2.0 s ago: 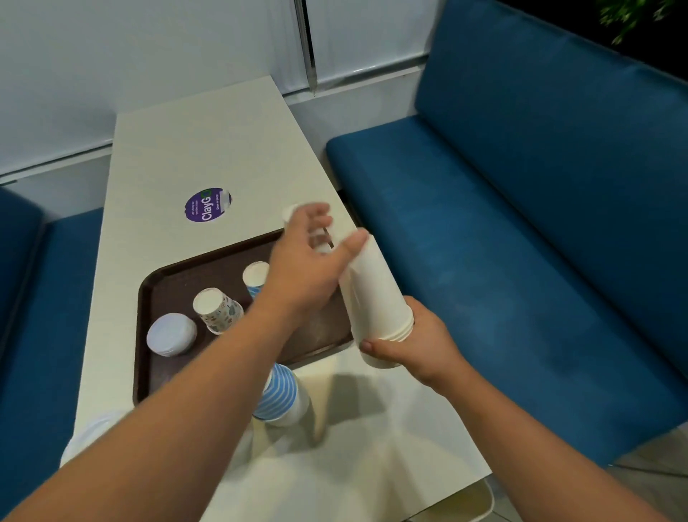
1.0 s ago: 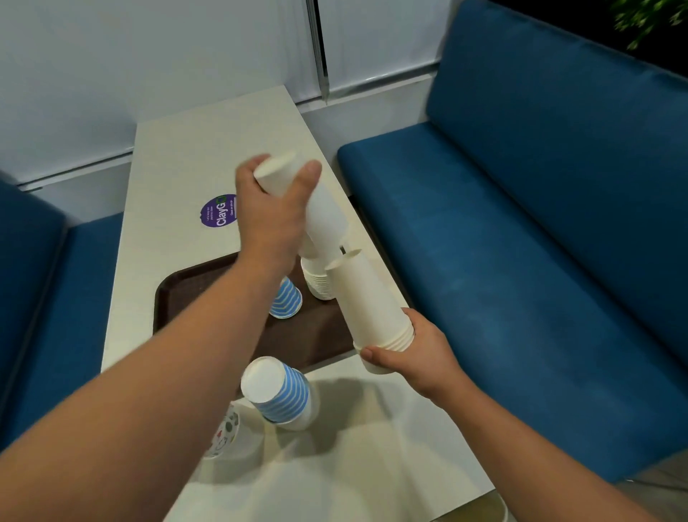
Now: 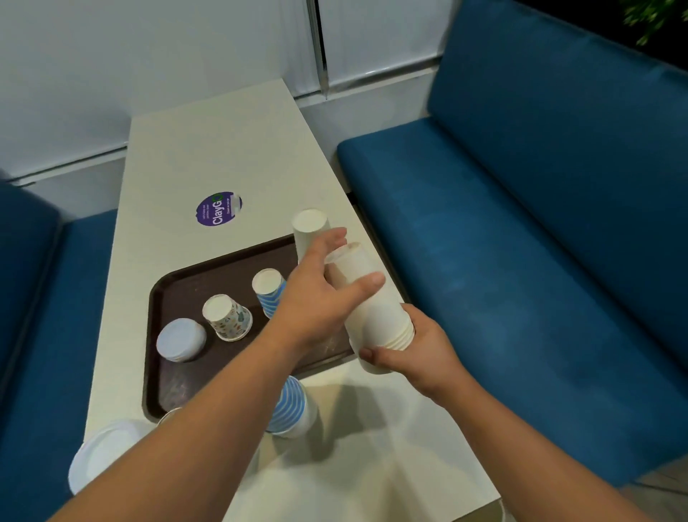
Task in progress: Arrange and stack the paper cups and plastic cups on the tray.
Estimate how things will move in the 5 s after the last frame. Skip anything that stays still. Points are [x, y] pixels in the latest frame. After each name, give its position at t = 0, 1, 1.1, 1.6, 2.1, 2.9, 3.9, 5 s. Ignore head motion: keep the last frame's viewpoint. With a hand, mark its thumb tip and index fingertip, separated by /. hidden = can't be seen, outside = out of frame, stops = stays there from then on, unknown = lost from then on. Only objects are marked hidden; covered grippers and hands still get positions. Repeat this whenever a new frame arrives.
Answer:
stack of white paper cups: [374, 314] [370, 315] [372, 317] [379, 317] [357, 313] [369, 307] [361, 298] [365, 270]
white paper cup: [365, 293] [291, 185] [292, 180] [314, 244] [305, 245] [305, 245] hidden hidden
white paper cup: hidden hidden hidden hidden [347, 296] [286, 169] [309, 225] hidden
white paper cup: hidden hidden hidden hidden hidden hidden [345, 282] [307, 235]
left hand: [380, 275]/[351, 231] [313, 163]/[265, 141] [318, 165]/[274, 139] [328, 216]/[304, 200] [349, 269]/[324, 237] [308, 161]/[260, 129] [335, 263]/[318, 244] [308, 211]/[294, 196]
right hand: [360, 358]/[376, 316] [358, 358]/[386, 315] [361, 358]/[388, 316] [366, 362]/[391, 319] [345, 361]/[361, 318] [360, 357]/[386, 311] [352, 346]/[378, 288] [355, 319]/[389, 276]

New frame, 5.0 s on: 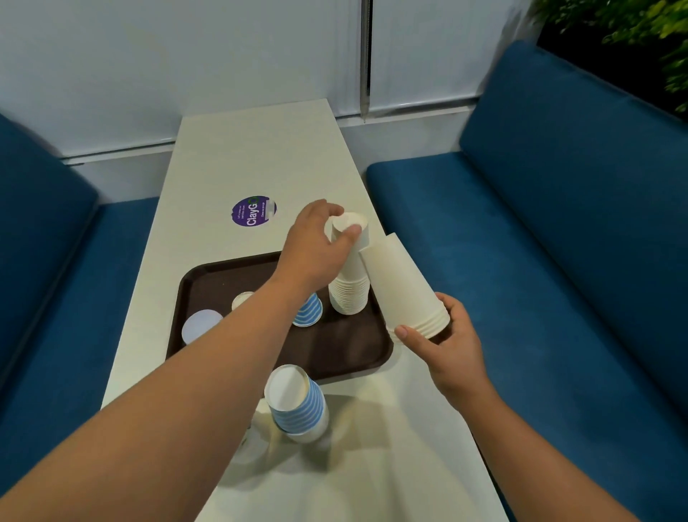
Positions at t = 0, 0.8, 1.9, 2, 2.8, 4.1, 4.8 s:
stack of white paper cups: [403, 287] [390, 287] [389, 285] [387, 284] [383, 281] [417, 280] [394, 289]
white paper cup: hidden [355, 247] [350, 219] [350, 219] [350, 219] [350, 219] hidden
white paper cup: hidden hidden [381, 272] [379, 273] [373, 270] [352, 202] hidden
left hand: [356, 225]/[342, 209] [341, 217]/[323, 210] [381, 256]/[356, 224] [373, 253]/[350, 225] [365, 247]/[342, 224] [364, 205]/[347, 171] [379, 244]/[355, 211]
right hand: [389, 332]/[423, 296] [370, 320]/[409, 281] [378, 325]/[409, 284] [377, 326]/[405, 285] [381, 319]/[406, 282] [433, 311]/[428, 305] [410, 302]/[395, 290]

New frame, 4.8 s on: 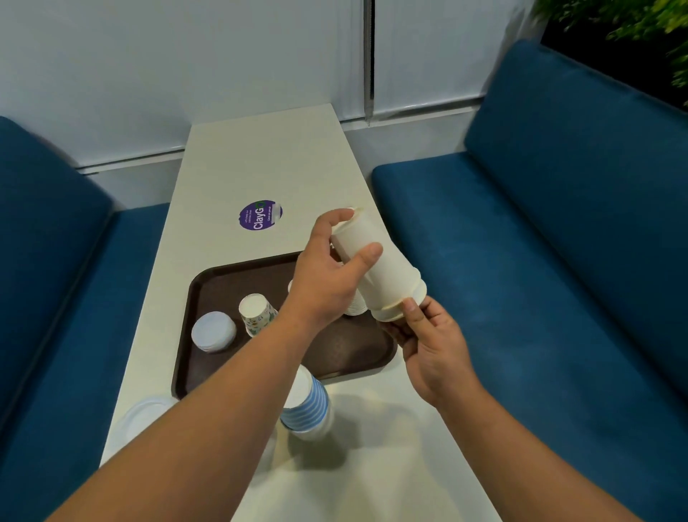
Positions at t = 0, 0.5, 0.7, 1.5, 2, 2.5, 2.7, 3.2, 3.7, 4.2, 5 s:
stack of white paper cups: [393, 288] [413, 280] [411, 283] [352, 187] [359, 243] [351, 240] stops
white paper cup: [375, 262] [357, 185] [358, 236] [357, 254] hidden hidden hidden hidden hidden hidden hidden
stack of blue striped paper cups: [306, 404] [306, 404] [306, 404] [306, 404] [306, 404] [306, 404] [306, 404] [337, 422] [346, 404] [342, 394] [342, 392]
blue striped paper cup: hidden hidden hidden hidden hidden hidden hidden hidden [338, 386] [289, 286] [296, 308]
left hand: [378, 245]/[355, 213] [368, 179]/[346, 148] [369, 231]/[355, 204] [363, 170]/[334, 145] [376, 229]/[358, 209] [332, 306]/[328, 280] [308, 405]/[321, 357] [349, 413]/[372, 362] [351, 384]/[357, 330] [286, 275]/[271, 262] [341, 404]/[348, 335]
right hand: [409, 301]/[395, 290] [431, 305]/[421, 297] [431, 306]/[420, 298] [377, 351]/[413, 311] [367, 385]/[404, 338] [367, 387]/[404, 341] [369, 392]/[403, 353] [322, 439]/[351, 387] [323, 426]/[341, 393] [325, 435]/[346, 397] [324, 429]/[344, 401]

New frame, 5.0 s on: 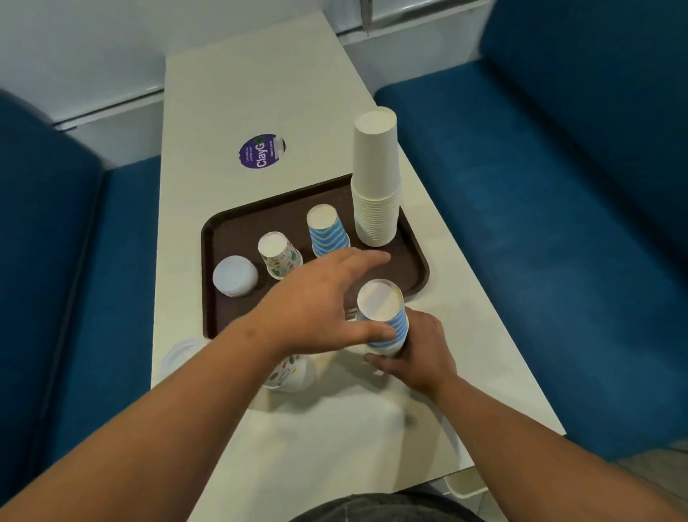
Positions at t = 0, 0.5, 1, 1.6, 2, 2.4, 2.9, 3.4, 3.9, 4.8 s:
blue striped paper cup: hidden [381, 304] [340, 224] [329, 227] [327, 229] [327, 229] [327, 229] hidden hidden hidden
blue striped paper cup: hidden hidden hidden hidden [383, 313] [376, 291] [318, 189] [328, 221] [328, 221] hidden
blue striped paper cup: hidden hidden hidden hidden hidden hidden hidden hidden [378, 301] [329, 225]
left hand: [391, 326]/[387, 256] [382, 309]/[379, 276] [324, 219]/[315, 193] [336, 217]/[329, 196] [384, 327]/[387, 292] [377, 300]/[374, 263] [318, 186]/[307, 170] [375, 262]/[369, 225] [377, 314]/[376, 283] [328, 220]/[321, 201]

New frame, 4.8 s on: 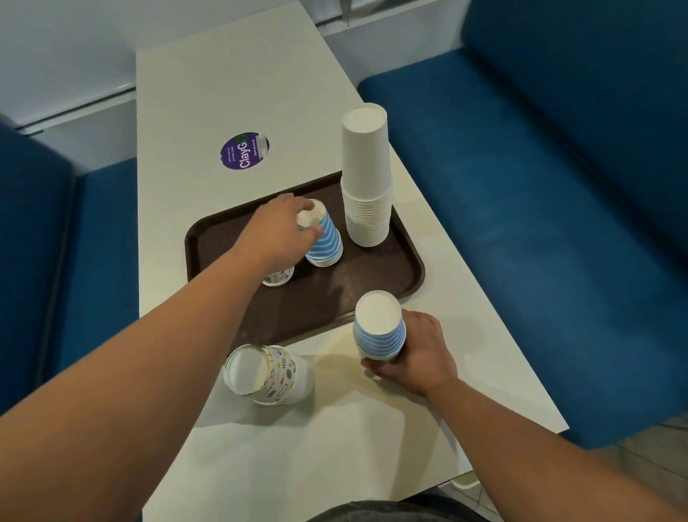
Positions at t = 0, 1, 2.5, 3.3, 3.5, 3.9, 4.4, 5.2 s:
blue striped paper cup: hidden [350, 255] [317, 232] hidden hidden hidden hidden hidden
blue striped paper cup: hidden hidden [377, 310] [318, 227] [315, 223] [315, 223] hidden hidden
blue striped paper cup: hidden hidden hidden hidden hidden [384, 327] [364, 268] [316, 227]
left hand: [319, 225]/[310, 205] [338, 247]/[334, 227] [378, 317]/[375, 283] [320, 225]/[311, 207] [366, 262]/[358, 228] [385, 332]/[388, 296] [353, 256]/[348, 227] [360, 260]/[351, 220]

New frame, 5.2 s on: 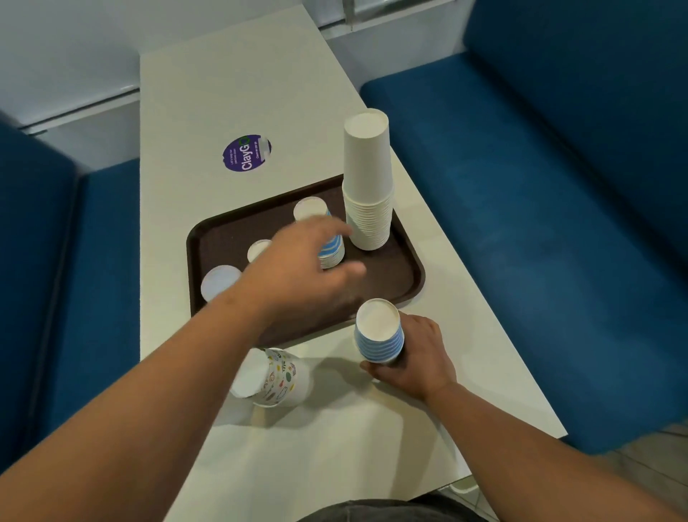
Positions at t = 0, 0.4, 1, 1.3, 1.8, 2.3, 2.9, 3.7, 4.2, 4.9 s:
blue striped paper cup: hidden [381, 327] [295, 191] [318, 222] [317, 226] [317, 226] [317, 226] hidden hidden hidden
blue striped paper cup: hidden hidden hidden hidden [382, 333] [378, 325] [367, 307] [313, 207] [315, 222] hidden
blue striped paper cup: hidden hidden hidden hidden hidden hidden hidden hidden [382, 334] [327, 243]
left hand: [360, 265]/[351, 224] [384, 334]/[387, 297] [289, 179]/[280, 160] [322, 218]/[310, 201] [391, 348]/[396, 301] [382, 329]/[379, 301] [358, 291]/[361, 274] [312, 193]/[302, 183] [391, 343]/[393, 295] [314, 222]/[314, 197]

